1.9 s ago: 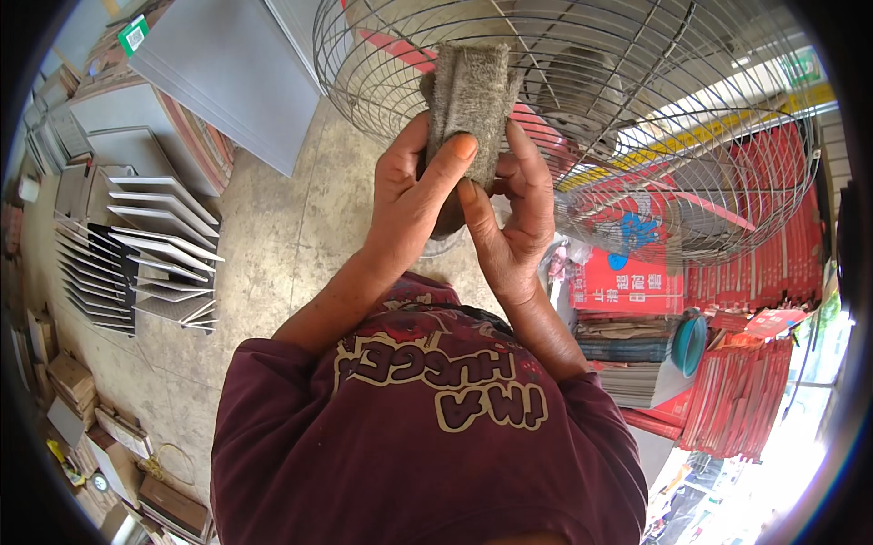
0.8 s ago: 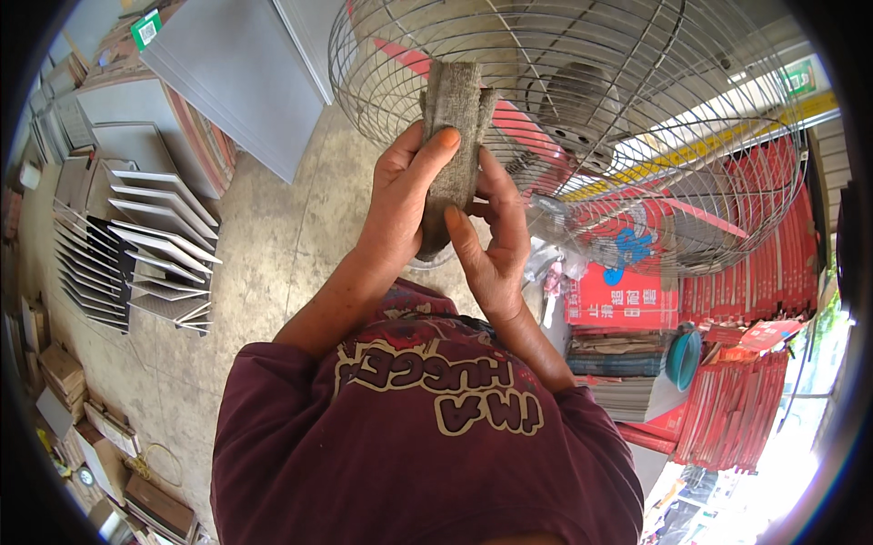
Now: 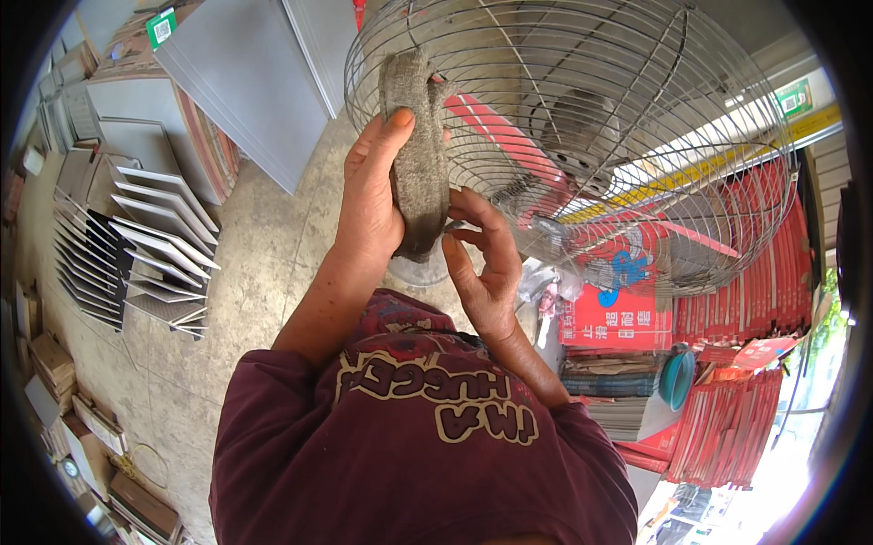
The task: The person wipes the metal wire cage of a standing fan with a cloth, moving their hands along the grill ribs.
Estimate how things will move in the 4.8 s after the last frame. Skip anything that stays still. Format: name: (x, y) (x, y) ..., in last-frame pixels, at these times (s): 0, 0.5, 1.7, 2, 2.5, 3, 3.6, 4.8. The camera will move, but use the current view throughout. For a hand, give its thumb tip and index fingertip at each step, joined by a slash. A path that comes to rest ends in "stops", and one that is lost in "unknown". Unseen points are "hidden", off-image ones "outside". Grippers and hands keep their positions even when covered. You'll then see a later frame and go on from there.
folded gray cloth: (417, 153) (408, 149) (409, 94) (373, 107) (419, 132) (401, 166) (429, 174) (434, 200)
left hand: (400, 111)/(422, 102) (384, 108)/(410, 103) (367, 22)/(418, 18) (337, 48)/(369, 42) (402, 92)/(431, 85) (389, 129)/(410, 131) (431, 147)/(445, 147) (437, 179)/(449, 181)
right hand: (447, 243)/(465, 195) (452, 244)/(468, 202) (449, 240)/(465, 197) (448, 242)/(463, 198) (448, 244)/(464, 199) (447, 245)/(462, 203) (457, 241)/(469, 204) (455, 244)/(460, 213)

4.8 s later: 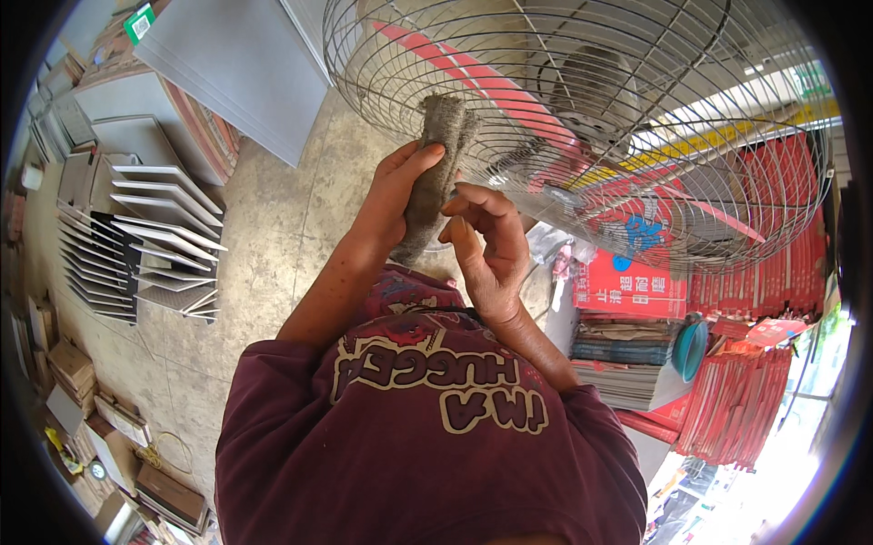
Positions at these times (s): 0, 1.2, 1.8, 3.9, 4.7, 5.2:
folded gray cloth: (434, 173) (451, 180) (536, 169) (488, 208) (500, 217) (474, 211)
left hand: (436, 150)/(450, 151) (458, 156)/(470, 157) (534, 182)/(535, 176) (495, 176)/(509, 184) (507, 187)/(515, 195) (479, 171)/(489, 180)
right hand: (457, 224)/(461, 189) (490, 201)/(496, 174) (537, 210)/(547, 194) (525, 212)/(516, 194) (536, 224)/(523, 206) (517, 217)/(502, 200)

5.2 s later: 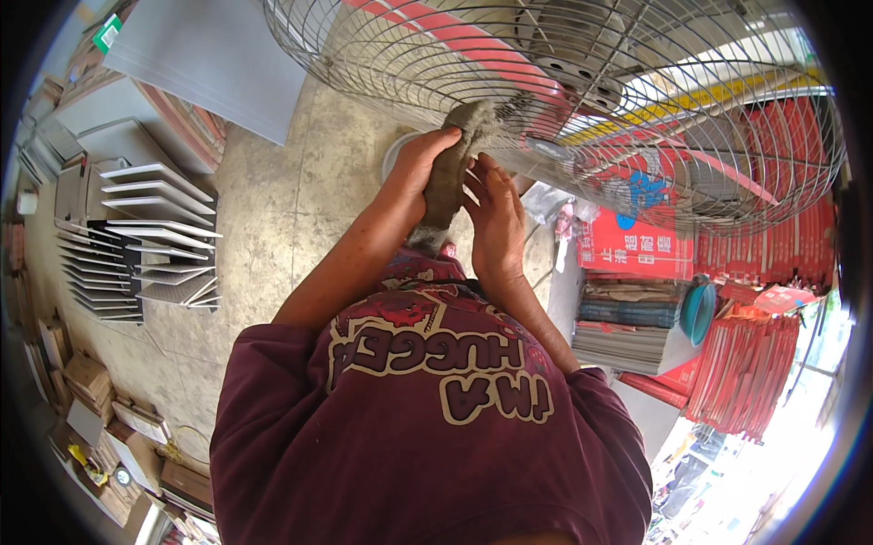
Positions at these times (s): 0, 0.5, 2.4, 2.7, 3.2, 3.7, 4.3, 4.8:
folded gray cloth: (450, 172) (419, 152) (380, 128) (368, 130) (310, 108) (280, 81) (310, 100) (365, 129)
left hand: (452, 129)/(466, 138) (408, 109)/(427, 113) (372, 98)/(382, 95) (353, 95)/(366, 92) (284, 71)/(294, 65) (265, 51)/(270, 52) (295, 68)/(304, 77) (369, 98)/(373, 104)
right hand: (498, 176)/(482, 158) (487, 173)/(472, 155) (475, 177)/(463, 162) (473, 173)/(460, 158) (470, 174)/(457, 157) (471, 176)/(458, 161) (466, 174)/(453, 160) (464, 172)/(450, 158)

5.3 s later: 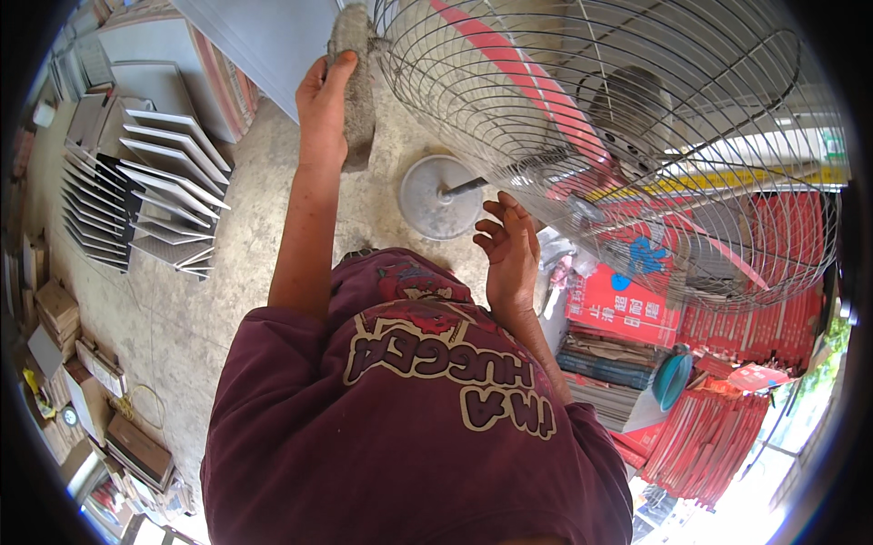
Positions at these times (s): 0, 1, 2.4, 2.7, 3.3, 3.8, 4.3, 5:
folded gray cloth: (356, 90) (386, 116) (425, 125) (438, 119) (430, 158) (477, 144) (453, 164) (499, 167)
left hand: (351, 55)/(357, 56) (395, 81)/(396, 81) (438, 100)/(443, 93) (439, 99)/(445, 93) (443, 129)/(444, 138) (486, 131)/(492, 127) (466, 139)/(466, 147) (516, 160)/(510, 160)

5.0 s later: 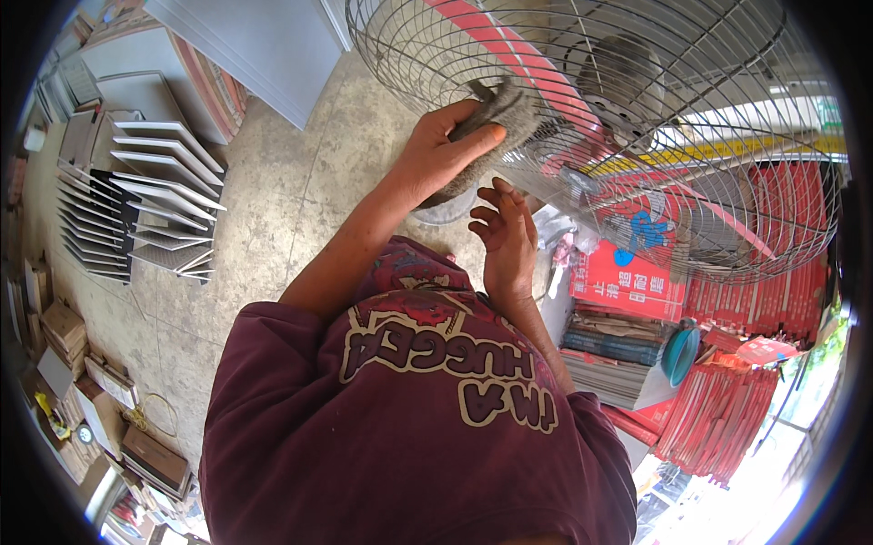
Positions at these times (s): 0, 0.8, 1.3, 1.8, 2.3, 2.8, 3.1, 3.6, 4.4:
folded gray cloth: (484, 140) (475, 166) (498, 165) (511, 193) (526, 196) (506, 198) (525, 178) (492, 189) (478, 150)
left hand: (500, 132)/(495, 133) (496, 145)/(490, 154) (514, 154)/(507, 156) (531, 176)/(528, 180) (543, 183)/(535, 188) (516, 178)/(520, 182) (525, 170)/(533, 165) (499, 181)/(498, 173) (468, 173)/(464, 150)
right hand: (511, 199)/(497, 183) (517, 208)/(506, 191) (527, 212)/(518, 195) (536, 209)/(533, 193) (546, 200)/(534, 191) (521, 192)/(511, 190) (528, 186)/(528, 184) (507, 182)/(497, 182) (479, 156)/(482, 153)

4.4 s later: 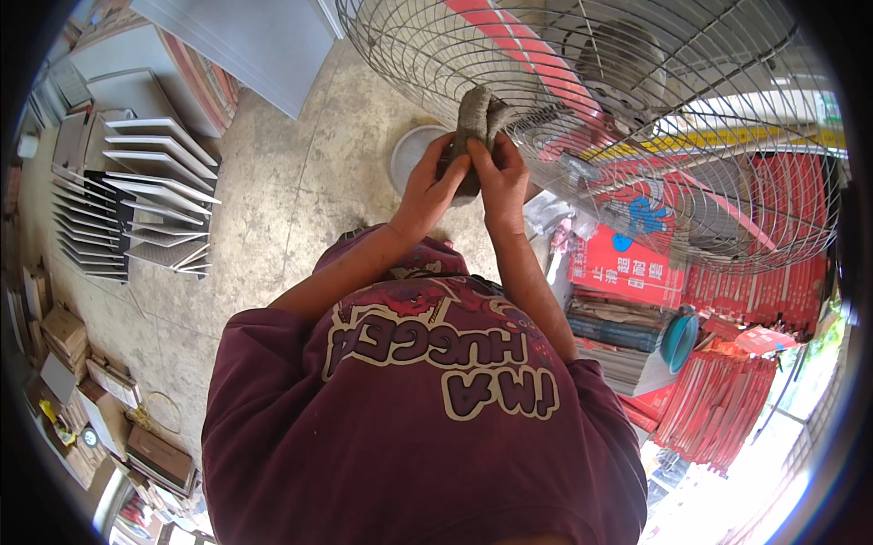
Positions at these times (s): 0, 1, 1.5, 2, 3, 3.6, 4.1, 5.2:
folded gray cloth: (475, 136) (446, 126) (445, 158) (431, 117) (424, 118) (401, 131) (376, 94) (346, 95)
left hand: (465, 160)/(460, 137) (444, 156)/(431, 122) (449, 167)/(436, 144) (420, 138)/(420, 124) (420, 110)/(427, 110) (403, 112)/(403, 116) (369, 78)/(379, 70) (346, 61)/(348, 63)
right hand: (476, 142)/(479, 139) (447, 128)/(458, 117) (452, 141)/(450, 144) (433, 124)/(440, 118) (453, 149)/(462, 132) (434, 179)/(437, 161) unknown

